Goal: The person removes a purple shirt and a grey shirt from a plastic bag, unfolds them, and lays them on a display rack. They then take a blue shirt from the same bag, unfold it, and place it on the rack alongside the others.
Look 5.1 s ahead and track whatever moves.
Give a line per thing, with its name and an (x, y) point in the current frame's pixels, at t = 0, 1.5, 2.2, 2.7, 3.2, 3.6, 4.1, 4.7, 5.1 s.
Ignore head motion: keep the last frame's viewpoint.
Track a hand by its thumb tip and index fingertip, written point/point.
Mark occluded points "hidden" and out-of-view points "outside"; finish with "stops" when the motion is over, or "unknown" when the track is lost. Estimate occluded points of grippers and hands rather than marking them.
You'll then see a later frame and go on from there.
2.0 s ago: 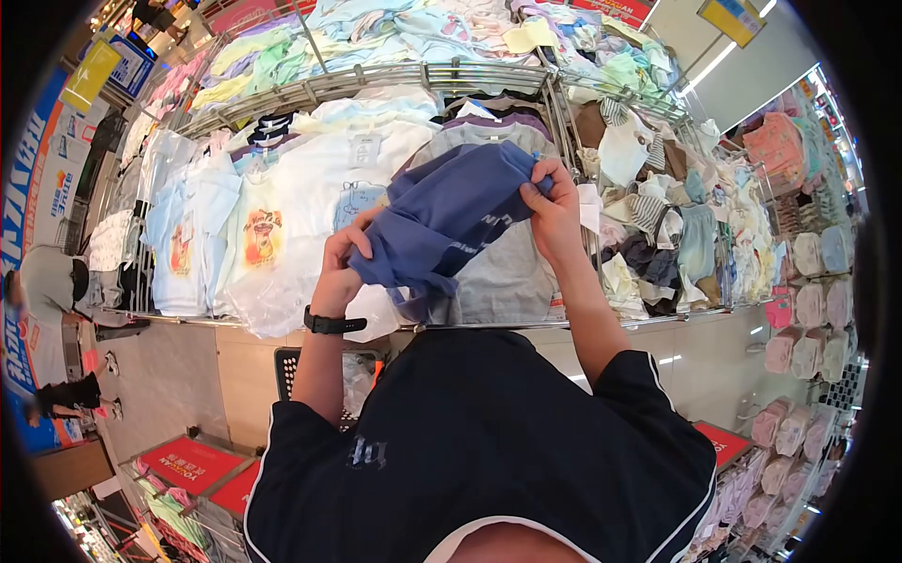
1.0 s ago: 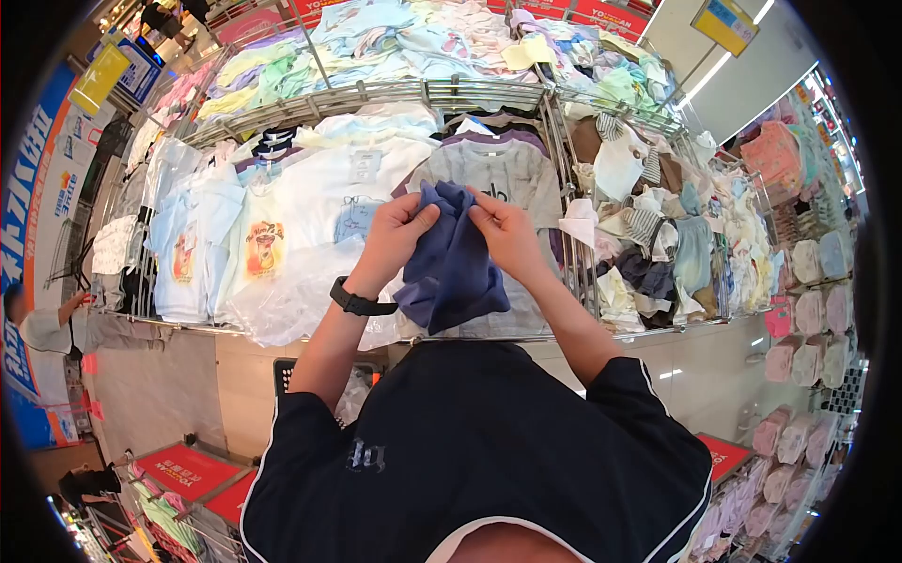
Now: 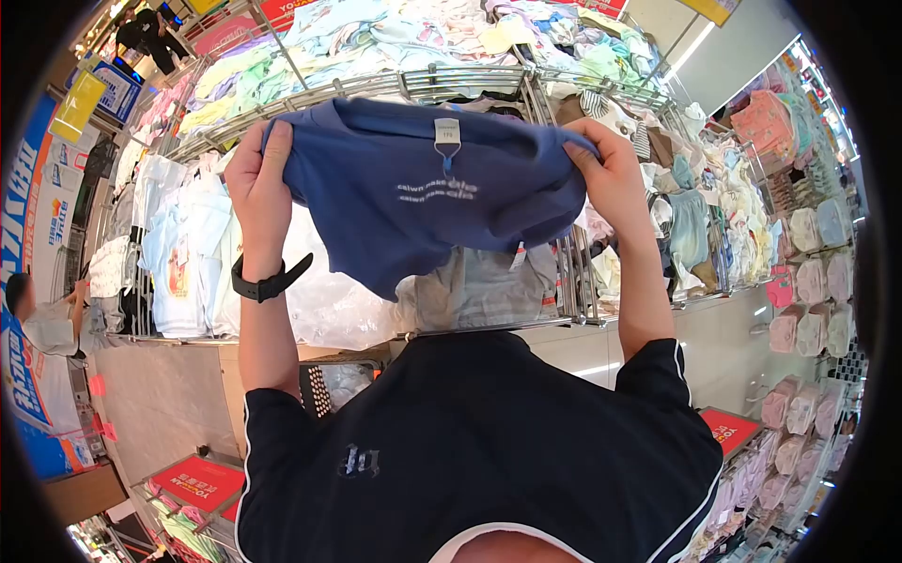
blue T-shirt: (427, 190) (463, 251) (480, 250) (480, 252) (510, 277) (496, 197) (504, 217) (480, 211) (474, 222)
left hand: (280, 123)/(295, 121) (417, 240)/(416, 221) (434, 241)/(429, 235) (410, 252)/(420, 234) (383, 318)/(353, 305) (436, 107)/(418, 127) (425, 208)/(419, 214) (448, 154)/(437, 148) (437, 304)/(421, 301)
right hand: (565, 142)/(558, 135) (508, 204)/(504, 200) (543, 206)/(543, 205) (554, 207)/(553, 204) (683, 231)/(675, 226) (586, 116)/(586, 113) (577, 193)/(577, 190) (510, 139)/(509, 124) (524, 291)/(541, 281)

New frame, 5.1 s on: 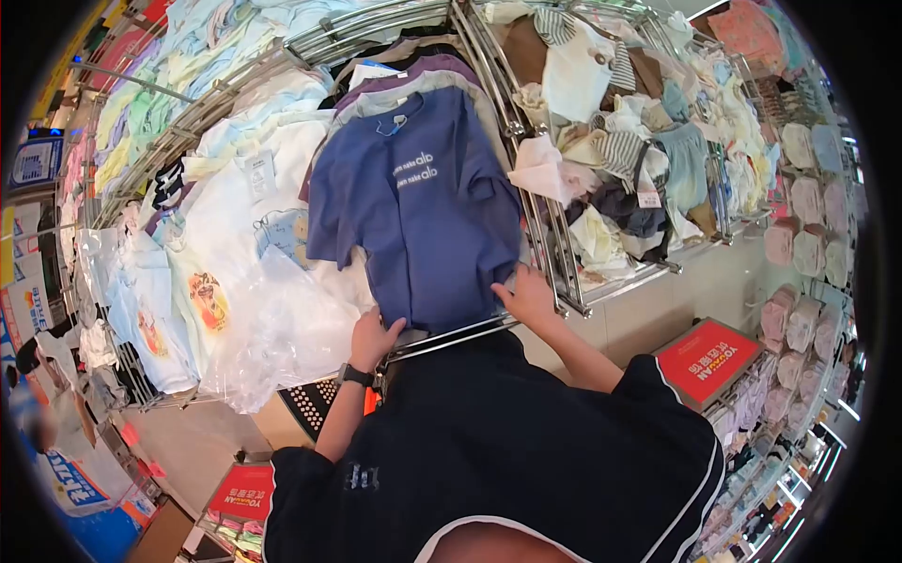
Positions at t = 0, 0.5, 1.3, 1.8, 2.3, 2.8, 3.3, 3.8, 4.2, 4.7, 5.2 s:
blue T-shirt: (420, 211) (414, 213) (418, 222) (423, 216) (425, 215) (419, 220) (419, 222) (408, 227) (395, 225) stops
clear plastic bag: (275, 331) (275, 331) (275, 331) (275, 331) (275, 331) (275, 331) (275, 331) (275, 331) (275, 331) (288, 351) (227, 439)
left hand: (399, 319)/(382, 318) (362, 289)/(367, 297) (335, 213)/(313, 196) (330, 185)/(308, 173) (400, 312)/(378, 300) (400, 297)/(384, 291) (512, 306)/(493, 306) (490, 300)/(480, 285) (428, 322)/(393, 300) (401, 425)/(386, 420) (382, 465)/(357, 458)
right hand: (493, 285)/(513, 266) (492, 257)/(500, 257) (449, 217)/(432, 198) (484, 152)/(484, 142) (512, 259)/(502, 251) (449, 208)/(428, 187) (443, 145)/(435, 143) (409, 163)/(392, 137) (345, 218)/(318, 207) (311, 393)/(286, 355) (264, 420)/(274, 418)

